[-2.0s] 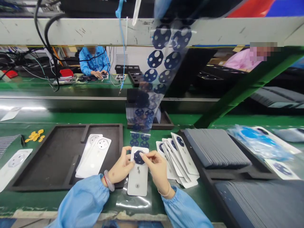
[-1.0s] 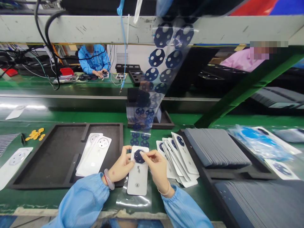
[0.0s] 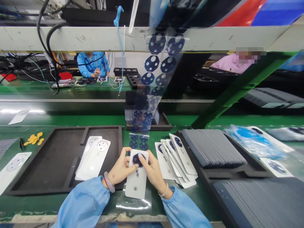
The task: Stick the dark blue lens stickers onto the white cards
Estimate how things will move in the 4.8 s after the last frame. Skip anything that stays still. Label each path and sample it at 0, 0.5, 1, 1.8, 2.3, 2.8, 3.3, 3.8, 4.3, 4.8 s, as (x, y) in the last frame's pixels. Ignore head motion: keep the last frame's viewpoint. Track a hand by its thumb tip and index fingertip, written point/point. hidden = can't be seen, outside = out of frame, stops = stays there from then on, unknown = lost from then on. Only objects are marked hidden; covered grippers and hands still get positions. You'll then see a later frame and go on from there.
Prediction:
white phone back card: (137, 175) (134, 169) (170, 150) (185, 158) stops
dark blue lens sticker: (139, 160) (134, 154) (168, 140) (181, 148) stops
white phone back card: (95, 159) (95, 159) (97, 159) (93, 154) (103, 149) (110, 154) (118, 164) (114, 161) (121, 161) (135, 169)
dark blue lens sticker: hidden hidden hidden hidden hidden (141, 157) (144, 146) (140, 151) (147, 146) (137, 155)
left hand: (140, 163)/(132, 153) (130, 152)/(126, 150) (111, 142)/(108, 138) (104, 146)/(95, 140) (112, 143)/(101, 133) (117, 146)/(113, 138) (122, 145)/(132, 152) (112, 144)/(129, 148) (128, 151)/(120, 145) (136, 162)/(131, 152)
right hand: (140, 155)/(142, 160) (132, 165)/(139, 145) (163, 156)/(170, 139) (137, 157)/(132, 151) (134, 157)/(134, 146) (134, 155)/(133, 152) (149, 144)/(144, 146) (140, 155)/(144, 154) (150, 145)/(153, 146) (138, 152)/(144, 157)

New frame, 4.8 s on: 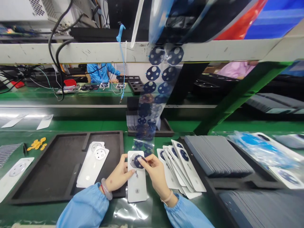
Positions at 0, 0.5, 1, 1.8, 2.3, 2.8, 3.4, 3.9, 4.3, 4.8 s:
white phone back card: (137, 177) (138, 178) (137, 178) (137, 179) (137, 179) (137, 179) (136, 177) (132, 181) (133, 179) (188, 163)
dark blue lens sticker: (139, 161) (138, 163) (137, 163) (137, 163) (137, 164) (137, 164) (136, 163) (135, 164) (132, 163) (184, 148)
left hand: (138, 169)/(133, 159) (138, 171)/(137, 159) (138, 172)/(138, 160) (139, 173)/(138, 160) (139, 172)/(138, 159) (139, 173)/(139, 159) (136, 165)/(134, 160) (135, 164)/(134, 162) (129, 157)/(131, 156) (109, 149)/(105, 143)
right hand: (140, 159)/(146, 164) (137, 161)/(144, 166) (137, 161)/(143, 166) (137, 161)/(143, 166) (138, 160)/(143, 165) (137, 161)/(143, 165) (136, 161)/(147, 150) (139, 161)/(137, 162) (126, 176)/(137, 151) (177, 159)/(181, 144)

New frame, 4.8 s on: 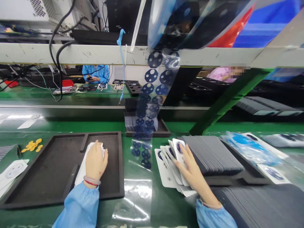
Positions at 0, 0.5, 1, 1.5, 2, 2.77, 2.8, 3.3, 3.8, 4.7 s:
white phone back card: (92, 167) (91, 165) (110, 180) (115, 185) (120, 185) (141, 184) (141, 184) (138, 187) (138, 187) (137, 181)
dark blue lens sticker: (146, 164) (146, 164) (153, 150) (140, 158) (148, 147) (134, 166) (134, 167) (133, 169) (133, 169) (132, 166)
left hand: (108, 150)/(103, 144) (102, 154)/(96, 149) (115, 156)/(121, 145) (115, 165)/(127, 148) (127, 163)/(130, 154) (132, 177)/(132, 155) (132, 177)/(132, 155) (133, 177)/(135, 160) (133, 177)/(135, 160) (133, 170)/(132, 157)
right hand: (174, 159)/(178, 144) (147, 169)/(141, 157) (157, 152)/(156, 148) (133, 166)/(138, 155) (150, 153)/(151, 147) (134, 163)/(136, 163) (134, 163)/(136, 163) (132, 166)/(134, 165) (132, 166)/(134, 166) (130, 166)/(141, 146)

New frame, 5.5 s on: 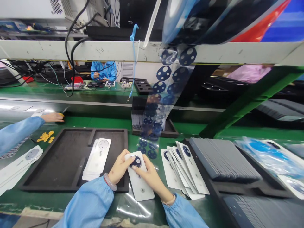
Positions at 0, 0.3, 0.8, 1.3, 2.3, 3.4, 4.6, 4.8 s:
white phone back card: (139, 176) (135, 171) (188, 164) (192, 167) stops
dark blue lens sticker: (136, 161) (131, 158) (185, 148) (187, 151) stops
white phone back card: (98, 158) (98, 158) (98, 157) (100, 156) (116, 166) (136, 174) (135, 176) (134, 176)
dark blue lens sticker: hidden hidden (142, 150) (141, 150) (141, 155) (140, 157) (139, 161) (138, 161)
left hand: (136, 156)/(130, 160) (131, 153)/(128, 156) (109, 145)/(99, 136) (109, 147)/(99, 135) (112, 147)/(133, 149) (138, 160)/(134, 151) (137, 165)/(140, 153) (137, 165)/(140, 153)
right hand: (133, 165)/(135, 160) (133, 166)/(138, 151) (181, 161)/(186, 148) (139, 156)/(139, 143) (147, 154)/(145, 152) (143, 155)/(146, 158) (140, 157)/(143, 160) (140, 157)/(143, 160)

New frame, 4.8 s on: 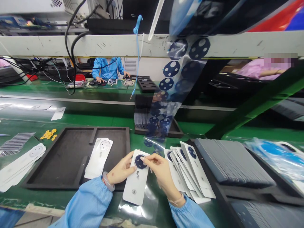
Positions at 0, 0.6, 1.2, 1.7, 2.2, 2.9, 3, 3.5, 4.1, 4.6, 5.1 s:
white phone back card: (136, 177) (137, 176) (135, 178) (134, 170) (189, 162) (197, 169) stops
dark blue lens sticker: (141, 161) (140, 159) (140, 163) (133, 154) (184, 145) (192, 152) stops
white phone back card: (99, 158) (99, 158) (99, 158) (99, 158) (99, 156) (101, 154) (106, 152) (115, 169) (112, 175) (124, 174) (137, 173)
dark blue lens sticker: hidden hidden hidden hidden (156, 155) (155, 154) (155, 154) (166, 145) (137, 158) (146, 156) (139, 159)
left hand: (140, 166)/(142, 153) (141, 163)/(140, 154) (143, 167)/(139, 160) (133, 154)/(130, 153) (113, 143)/(107, 139) (111, 142)/(102, 134) (115, 142)/(105, 133) (118, 148)/(126, 142) (112, 161)/(129, 142) (133, 156)/(131, 149) (136, 160)/(136, 151)
right hand: (142, 157)/(145, 161) (141, 159)/(144, 158) (143, 156)/(145, 163) (132, 168)/(142, 146) (182, 162)/(190, 149) (154, 158)/(154, 149) (153, 157)/(154, 151) (172, 147)/(167, 143) (137, 160)/(142, 149) (146, 153)/(146, 154) (139, 157)/(141, 158)

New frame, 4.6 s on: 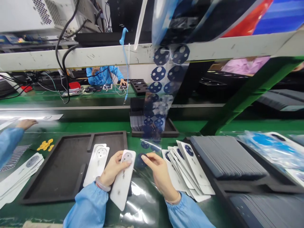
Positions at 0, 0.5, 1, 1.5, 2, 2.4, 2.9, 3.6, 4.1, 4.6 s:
white phone back card: (123, 180) (135, 178) (134, 178) stops
dark blue lens sticker: (143, 160) (137, 162) stops
left hand: (131, 161)/(129, 153) (134, 164)/(134, 155) (133, 166)/(135, 151) stops
right hand: (143, 157)/(144, 157) (137, 160)/(139, 161) (137, 161)/(139, 162) (137, 161)/(138, 161) (137, 161)/(139, 161) (139, 159)/(141, 162) (138, 160)/(139, 162) stops

